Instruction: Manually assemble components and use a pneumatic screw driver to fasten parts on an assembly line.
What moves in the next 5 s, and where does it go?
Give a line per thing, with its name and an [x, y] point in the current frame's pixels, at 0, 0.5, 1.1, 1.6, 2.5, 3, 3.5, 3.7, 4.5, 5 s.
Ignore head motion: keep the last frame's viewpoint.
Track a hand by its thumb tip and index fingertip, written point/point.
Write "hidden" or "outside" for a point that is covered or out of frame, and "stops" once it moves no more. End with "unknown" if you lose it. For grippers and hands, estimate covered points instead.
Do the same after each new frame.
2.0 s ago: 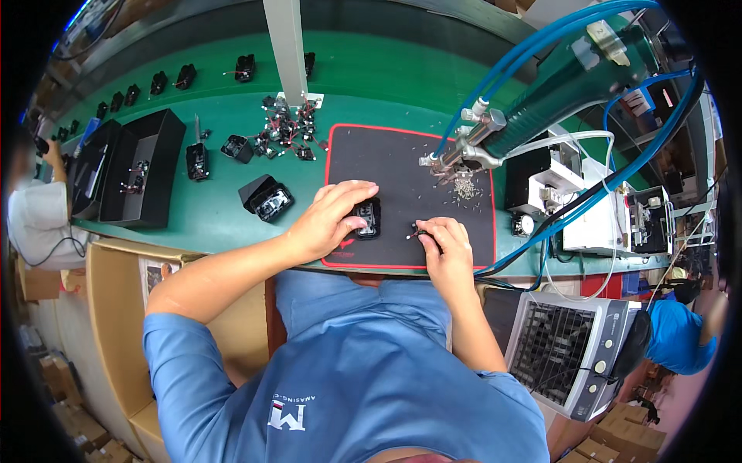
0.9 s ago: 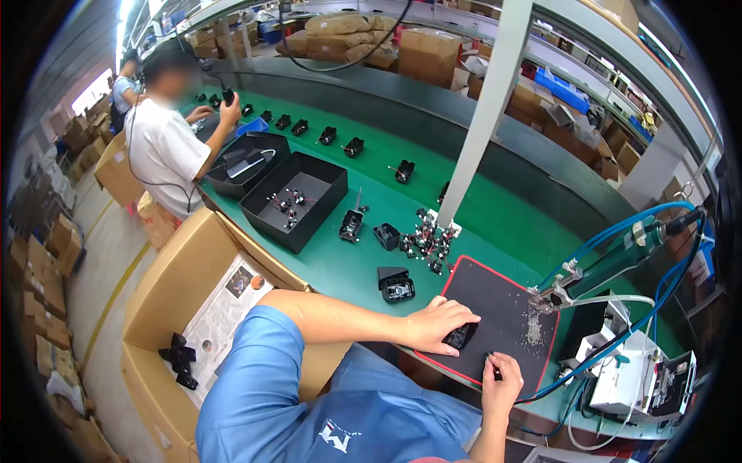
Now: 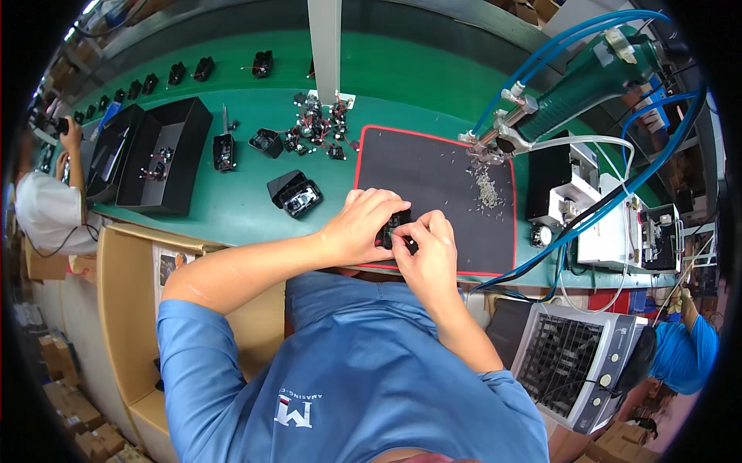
green pneumatic screwdriver: [568, 95] [568, 95] [541, 152] [524, 159] [513, 146] [496, 128] [596, 161] [582, 156] [554, 70] [554, 70]
black plastic housing: [394, 228] [395, 217] [399, 210] [399, 211] [402, 217] [401, 213] [394, 77] [386, 75] [358, 69] [358, 69]
black plastic housing: [301, 199] [301, 199] [301, 199] [301, 199] [301, 199] [301, 199] [301, 199] [301, 199] [308, 197] [304, 221]
small wired circuit board: [402, 238] [395, 224] hidden hidden hidden hidden hidden hidden hidden hidden
left hand: [390, 250]/[408, 204] [397, 246]/[403, 204] [408, 243]/[400, 218] [409, 242]/[400, 220] [408, 244]/[411, 196] [406, 240]/[408, 192] [388, 102]/[396, 67] [382, 97]/[396, 67] [303, 213]/[312, 179] [301, 238]/[295, 183]
right hand: [399, 238]/[403, 232] [604, 113]/[599, 83] [607, 203]/[480, 109] [580, 205]/[477, 122] [566, 187]/[454, 111] [546, 166]/[448, 103] [569, 183]/[578, 137] [559, 181]/[584, 141] [328, 157]/[334, 148] [356, 237]/[359, 232]

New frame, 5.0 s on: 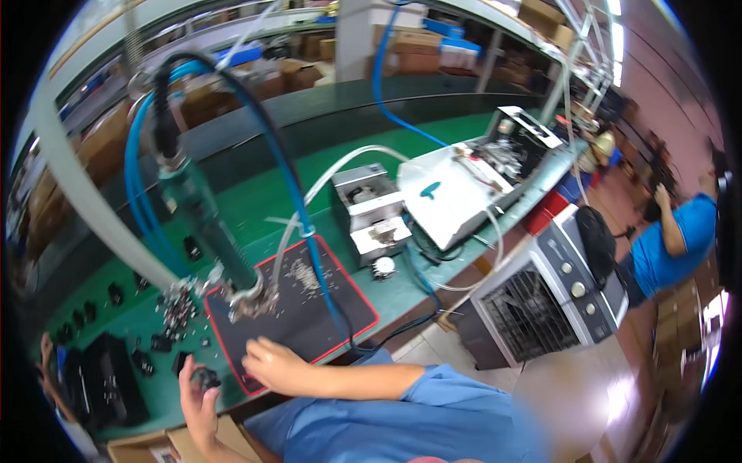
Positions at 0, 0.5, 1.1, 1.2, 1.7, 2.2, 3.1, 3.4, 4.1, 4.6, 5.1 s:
green pneumatic screwdriver: [201, 218] [201, 218] [201, 218] [201, 218] [201, 218] [201, 218] [231, 254] [231, 281] [235, 286] [239, 282] [217, 267]
black plastic housing: [205, 380] [248, 344] [267, 350] [267, 351] [266, 352] [259, 350] [261, 348] [264, 345] stops
small wired circuit board: hidden hidden [307, 339] [298, 346] [294, 347] [284, 346] hidden hidden hidden hidden hidden
left hand: [216, 391]/[191, 357] [258, 345]/[251, 322] [306, 357]/[276, 315] [306, 358]/[277, 315] [302, 354]/[279, 319] [303, 355]/[279, 332] [303, 344]/[284, 336] [304, 348]/[283, 340] [305, 350]/[284, 342] [305, 349]/[283, 342] [305, 352]/[272, 323]
right hand: [253, 370]/[252, 365] [311, 349]/[310, 342] [308, 343]/[306, 338] [300, 348]/[298, 344] [296, 350]/[295, 345] [287, 334]/[281, 309] [278, 224]/[216, 224] [271, 273]/[223, 260] [277, 279]/[228, 265] [289, 277]/[234, 270] [281, 251]/[207, 253]

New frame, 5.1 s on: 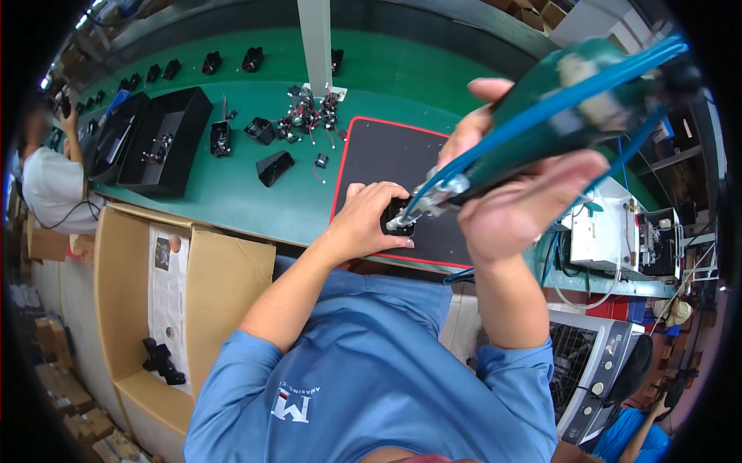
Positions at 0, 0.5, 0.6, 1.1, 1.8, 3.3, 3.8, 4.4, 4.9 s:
green pneumatic screwdriver: [543, 124] [499, 134] [499, 136] [504, 116] [557, 130] [567, 85] stops
black plastic housing: [399, 216] [399, 219] [398, 219] [401, 218] [372, 62] stops
black plastic housing: [275, 168] [275, 168] [275, 168] [275, 168] hidden [365, 202] [393, 199] [389, 207] [388, 206]
small wired circuit board: [321, 161] [321, 161] [321, 161] [321, 161] hidden [424, 234] [431, 235] [396, 219] [387, 213]
left hand: [408, 245]/[406, 196] [409, 246]/[407, 196] [409, 246]/[406, 195] [407, 242]/[408, 186] [378, 98]/[385, 61] [367, 231]/[373, 173] [394, 232]/[408, 174] [384, 229]/[406, 181] [393, 231]/[400, 190]
right hand: [615, 184]/[474, 88] [552, 175]/[443, 111] [551, 176]/[440, 112] [571, 160]/[466, 94] [506, 162]/[531, 126] [422, 237]/[425, 229] [429, 239]/[432, 231] [396, 223]/[397, 215] [428, 228]/[432, 203]

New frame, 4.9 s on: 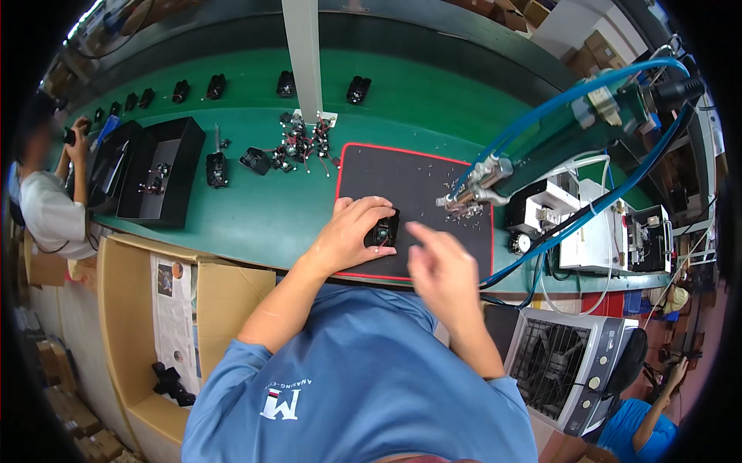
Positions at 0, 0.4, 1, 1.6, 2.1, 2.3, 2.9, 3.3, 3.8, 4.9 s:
green pneumatic screwdriver: [559, 137] [535, 113] [477, 167] [476, 151] [454, 146] [451, 148] [578, 125] [507, 174] [552, 129] [552, 129]
black plastic housing: [383, 228] [379, 225] [375, 227] [376, 225] [381, 229] [379, 228] [383, 182] [386, 97] [361, 94] [361, 94]
small wired circuit board: hidden hidden hidden hidden hidden hidden hidden hidden [341, 182] [367, 241]
left hand: [388, 251]/[393, 213] [388, 247]/[379, 226] [392, 249]/[379, 227] [390, 248]/[379, 221] [393, 252]/[388, 201] [393, 253]/[388, 200] [393, 205]/[387, 152] [389, 117]/[388, 80] [234, 224]/[231, 198] [190, 383]/[155, 360]
right hand: [422, 250]/[424, 226] [541, 124]/[505, 92] [508, 208]/[434, 139] [537, 204]/[440, 128] [497, 189]/[415, 130] [484, 187]/[408, 134] [610, 154]/[570, 95] [481, 201]/[502, 163] [346, 190]/[346, 175] [366, 245]/[361, 235]

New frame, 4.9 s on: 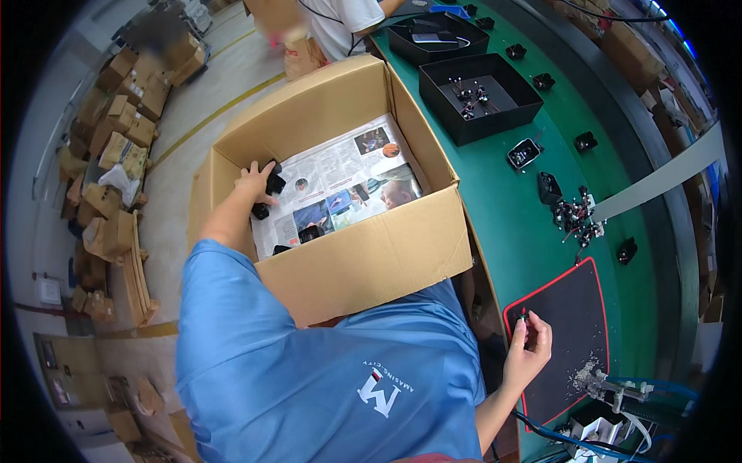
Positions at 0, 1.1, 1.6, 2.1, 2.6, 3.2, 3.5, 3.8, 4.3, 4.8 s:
black plastic housing: hidden hidden [288, 149] [523, 251] [534, 263] [533, 333] [536, 333] [535, 338] stops
black plastic housing: hidden hidden [296, 140] [548, 249] [558, 256] stops
small wired circuit board: [525, 319] [508, 314] [506, 315] [514, 337] [528, 353] [522, 355] [518, 353] [519, 357] [535, 351] [530, 342]
left hand: [269, 206]/[271, 161] [285, 182]/[272, 169] [294, 164]/[291, 143] [511, 251]/[539, 242] [527, 255]/[551, 254] [525, 336]/[564, 332] [501, 350]/[559, 325] [513, 352]/[558, 335] [509, 351]/[558, 342] [510, 348]/[558, 341]
right hand: [521, 320]/[528, 311] [504, 313]/[514, 305] [499, 314]/[510, 306] [509, 336]/[521, 329] [524, 353]/[534, 350] [519, 362]/[528, 357] [513, 359]/[521, 356] [514, 363]/[522, 361] [531, 353]/[538, 354] [527, 348]/[530, 347]

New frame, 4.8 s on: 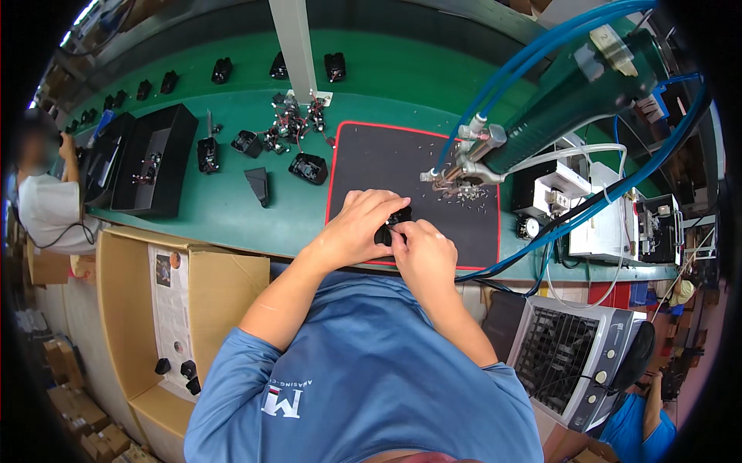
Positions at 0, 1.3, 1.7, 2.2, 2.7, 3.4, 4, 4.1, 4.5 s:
green pneumatic screwdriver: [565, 104] [495, 152] [489, 154] [476, 127] [476, 139] [522, 156] [551, 38] stops
black plastic housing: [394, 225] [388, 214] [387, 213] [387, 220] [386, 217] [385, 69] [370, 70] stops
black plastic housing: [308, 168] [308, 168] [308, 168] [308, 168] [308, 168] [308, 168] [308, 168] [307, 168] [291, 245]
left hand: [390, 250]/[409, 201] [399, 241]/[387, 220] [399, 241]/[387, 219] [398, 243]/[395, 194] [396, 243]/[394, 192] [388, 93]/[388, 54] [206, 210]/[210, 187] [203, 240]/[202, 215] [288, 236]/[302, 203]
right hand: [398, 235]/[400, 231] [532, 200]/[446, 122] [520, 199]/[439, 130] [522, 178]/[431, 106] [498, 185]/[419, 127] [474, 181]/[508, 143] [325, 194]/[328, 161] [314, 182]/[317, 149] [303, 256]/[279, 203]

